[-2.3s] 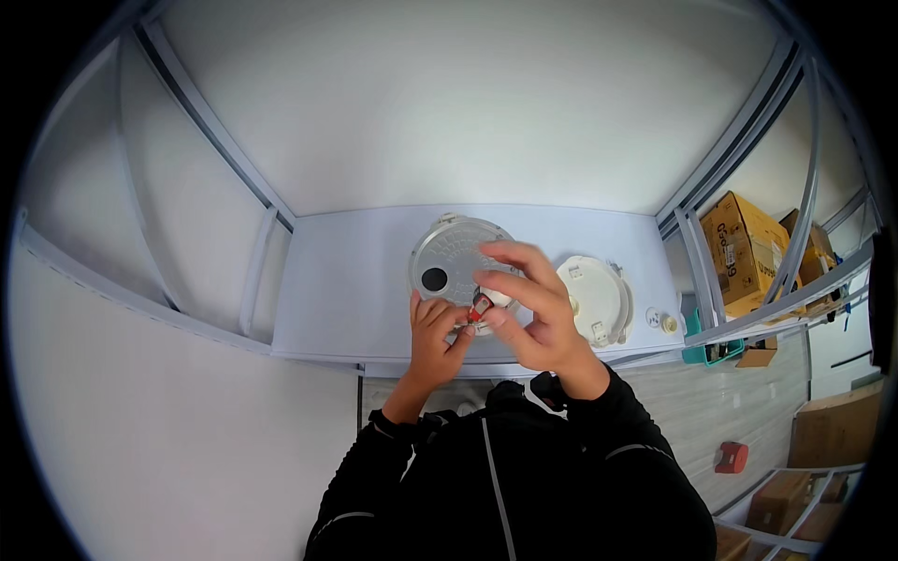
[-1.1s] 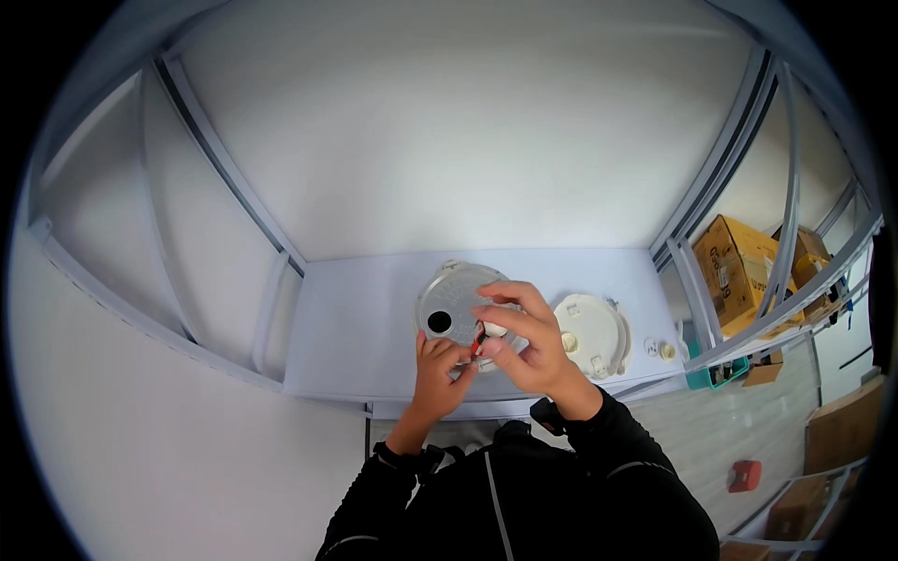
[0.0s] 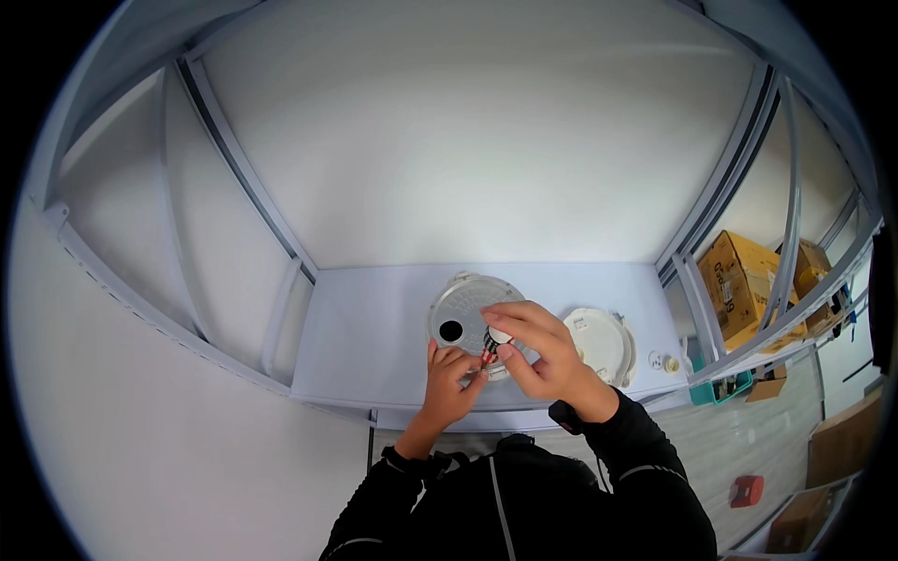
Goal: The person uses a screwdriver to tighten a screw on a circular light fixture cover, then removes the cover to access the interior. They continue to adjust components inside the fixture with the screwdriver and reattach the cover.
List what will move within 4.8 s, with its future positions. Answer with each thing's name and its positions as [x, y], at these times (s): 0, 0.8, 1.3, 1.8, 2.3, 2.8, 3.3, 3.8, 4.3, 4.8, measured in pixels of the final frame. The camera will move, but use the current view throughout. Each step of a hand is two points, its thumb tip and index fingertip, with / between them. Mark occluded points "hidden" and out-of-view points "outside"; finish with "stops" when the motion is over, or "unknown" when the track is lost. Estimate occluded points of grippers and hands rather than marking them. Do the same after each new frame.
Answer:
red, black and white screwdriver: [495, 344] [487, 331] [483, 335] [485, 331] [504, 315] [532, 303] [535, 306] [525, 315] [522, 310] [549, 325]
left hand: [484, 374]/[480, 369] [486, 374]/[482, 362] [484, 371]/[480, 359] [486, 372]/[480, 363] [486, 364]/[477, 356] [482, 363]/[479, 349] [461, 367]/[448, 333] [482, 369]/[463, 356] [477, 370]/[474, 361] [503, 370]/[499, 361]
right hand: [494, 350]/[485, 318] [485, 343]/[474, 305] [481, 349]/[470, 299] [480, 345]/[479, 296] [494, 316]/[515, 267] [522, 305]/[550, 261] [530, 314]/[563, 262] [515, 325]/[543, 272] [511, 331]/[522, 288] [541, 345]/[551, 295]

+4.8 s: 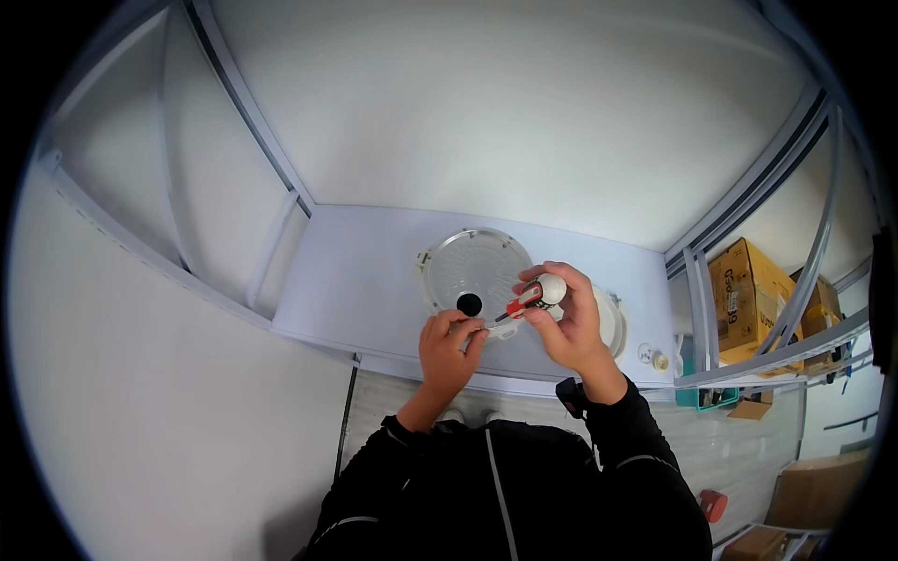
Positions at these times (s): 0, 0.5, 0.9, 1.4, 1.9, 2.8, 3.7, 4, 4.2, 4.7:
red, black and white screwdriver: [533, 296] [521, 301] [505, 307] [499, 295] [503, 296] [504, 292] [509, 304] stops
right hand: [522, 316]/[540, 264] [512, 317]/[526, 270] [495, 328]/[501, 284] [496, 306]/[494, 261] [500, 306]/[497, 276] [510, 300]/[504, 270] [496, 319]/[498, 282] [505, 312]/[500, 278] [501, 311]/[503, 277] [510, 306]/[502, 276]

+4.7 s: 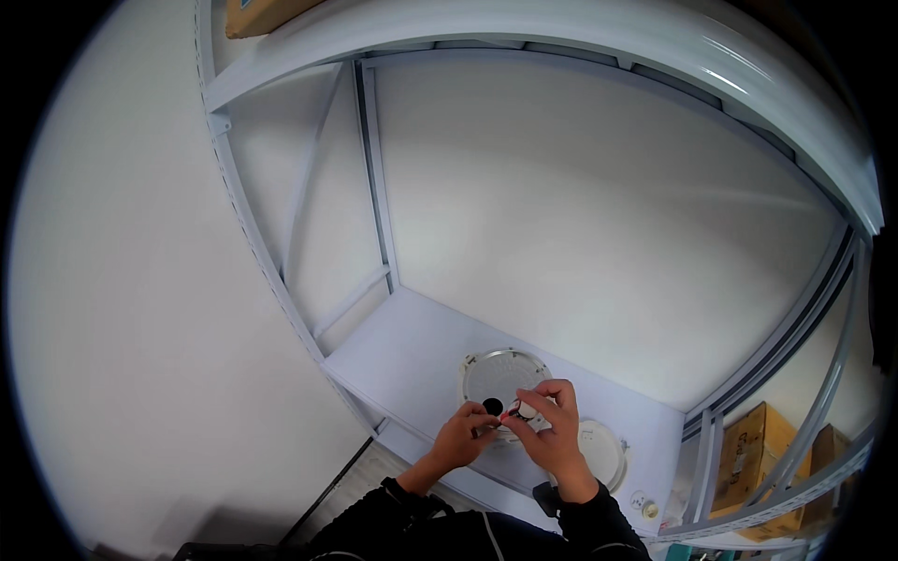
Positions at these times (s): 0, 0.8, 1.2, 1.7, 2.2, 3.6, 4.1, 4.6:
red, black and white screwdriver: [516, 411] [515, 405] [514, 400] [516, 391] [514, 385] [521, 380] [530, 374] [540, 378]
left hand: [494, 433]/[496, 422] [496, 432]/[497, 422] [496, 432]/[496, 422] [494, 431]/[496, 421] [491, 428]/[492, 417] [486, 421]/[483, 415] stops
right hand: [522, 414]/[523, 387] [521, 410]/[522, 379] [516, 405]/[516, 377] [518, 399]/[522, 364] [509, 391]/[519, 348] [513, 387]/[524, 349] [522, 382]/[532, 349] [533, 388]/[546, 354]

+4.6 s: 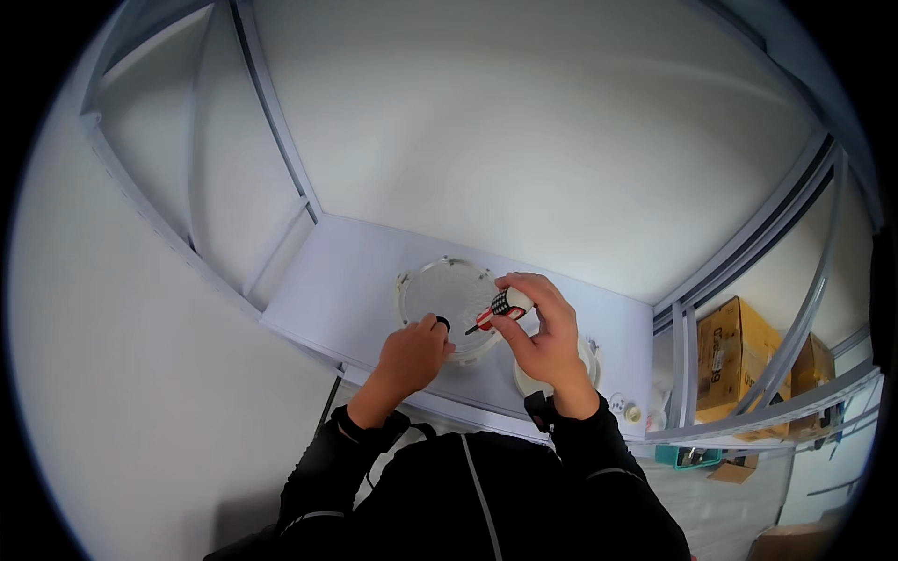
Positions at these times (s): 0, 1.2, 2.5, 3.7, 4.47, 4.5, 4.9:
red, black and white screwdriver: [500, 309] [500, 317] [509, 308] [499, 328] [484, 342] stops
round light fixture with clear cover and black spot: [449, 307] [449, 307] [455, 311] [458, 319] [464, 323] stops
left hand: [450, 349]/[437, 342] [452, 353]/[446, 350] [438, 354]/[426, 323] [450, 370]/[443, 354] [452, 372]/[448, 361] stops
right hand: [492, 320]/[502, 281] [493, 326]/[502, 288] [501, 321]/[522, 269] [492, 341]/[509, 293] [477, 355]/[487, 312] stops

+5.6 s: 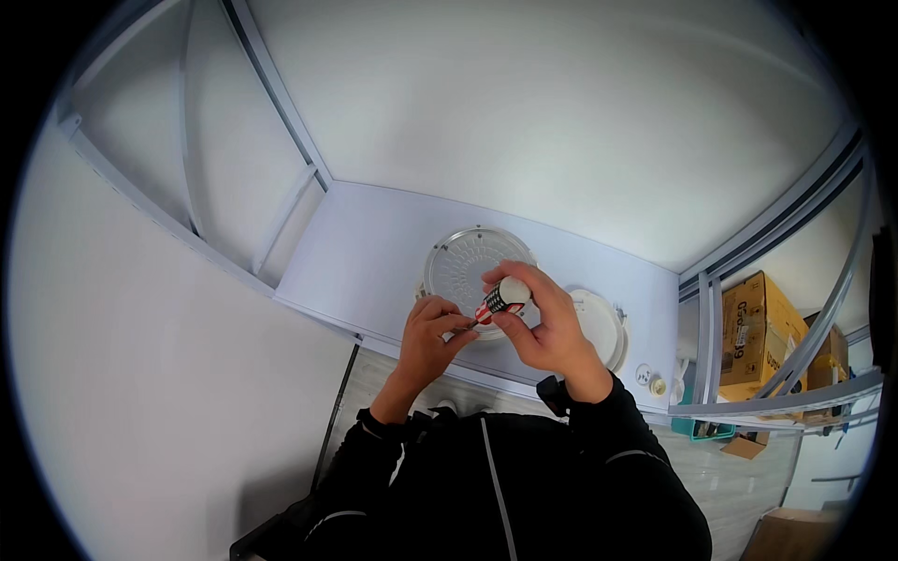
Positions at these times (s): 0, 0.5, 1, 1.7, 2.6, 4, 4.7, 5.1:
red, black and white screwdriver: [500, 300] [495, 310] [494, 308] [482, 308] [482, 314] [491, 311] [491, 309] [488, 304]
right hand: [494, 315]/[497, 265] [479, 331]/[492, 278] [477, 330]/[493, 279] [472, 321]/[466, 269] [489, 322]/[477, 292] [493, 331]/[491, 289] [492, 327]/[494, 279] [488, 325]/[492, 279]

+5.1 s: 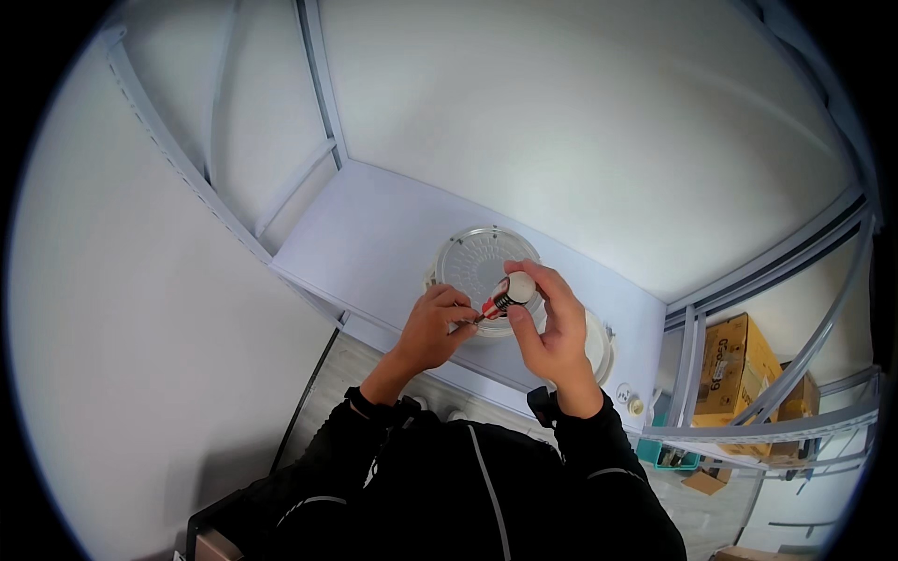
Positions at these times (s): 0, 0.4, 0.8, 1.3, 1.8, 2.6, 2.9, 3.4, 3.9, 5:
red, black and white screwdriver: [505, 296] [505, 299] [503, 302] [502, 301] [496, 296] [499, 297] [504, 294] [503, 291] [507, 294] [556, 296]
left hand: [471, 328]/[473, 319] [472, 328]/[472, 319] [472, 329]/[472, 320] [473, 329]/[472, 320] [472, 327]/[471, 318] [470, 329]/[470, 318] [471, 329]/[471, 319] [472, 328]/[472, 318] [472, 327]/[472, 318] [456, 307]/[433, 267]
right hand: [501, 317]/[513, 273] [502, 316]/[511, 273] [499, 316]/[507, 273] [498, 310]/[506, 265] [494, 307]/[502, 257] [491, 310]/[502, 265] [495, 308]/[505, 261] [497, 301]/[503, 254] [497, 303]/[513, 258] [537, 289]/[552, 270]

